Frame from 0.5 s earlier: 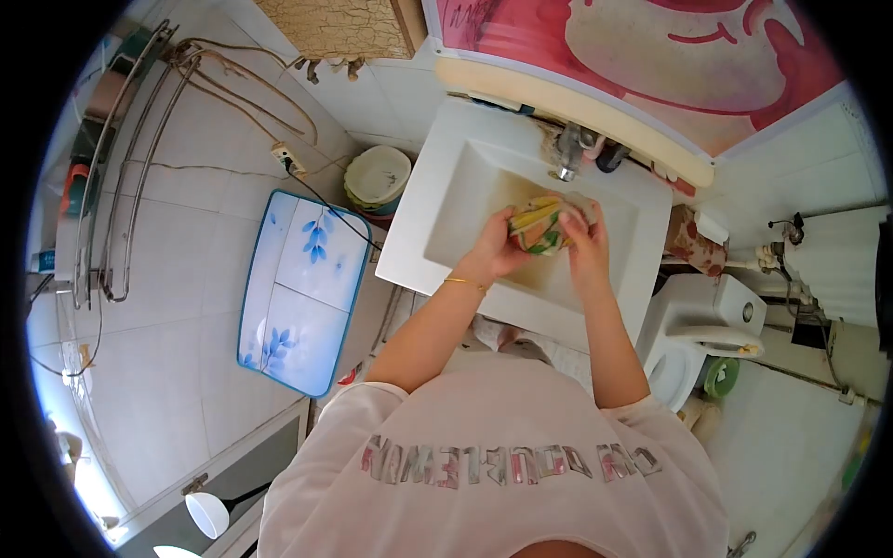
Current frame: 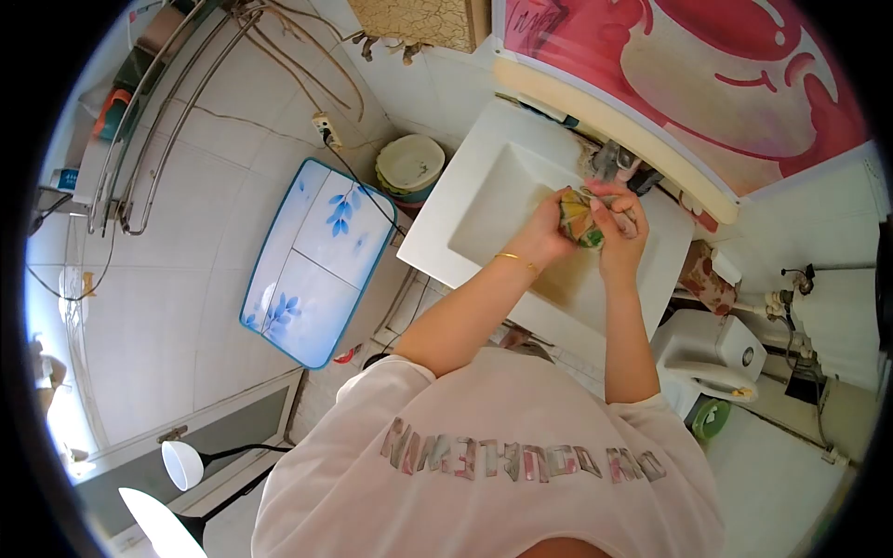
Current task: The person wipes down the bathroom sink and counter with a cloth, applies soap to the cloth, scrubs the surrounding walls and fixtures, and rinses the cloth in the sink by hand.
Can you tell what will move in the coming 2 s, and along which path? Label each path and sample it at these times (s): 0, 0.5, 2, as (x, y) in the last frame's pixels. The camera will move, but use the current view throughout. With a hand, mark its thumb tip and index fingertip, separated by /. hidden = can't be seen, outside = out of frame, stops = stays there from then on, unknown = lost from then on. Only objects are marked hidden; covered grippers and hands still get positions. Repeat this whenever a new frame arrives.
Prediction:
yellow and green patterned cloth: (580, 219) (594, 222) (562, 237)
left hand: (567, 189)/(587, 192) (565, 162)/(584, 179) (570, 191)/(582, 200)
right hand: (595, 203)/(611, 215) (639, 201)/(626, 217) (552, 247)/(553, 233)

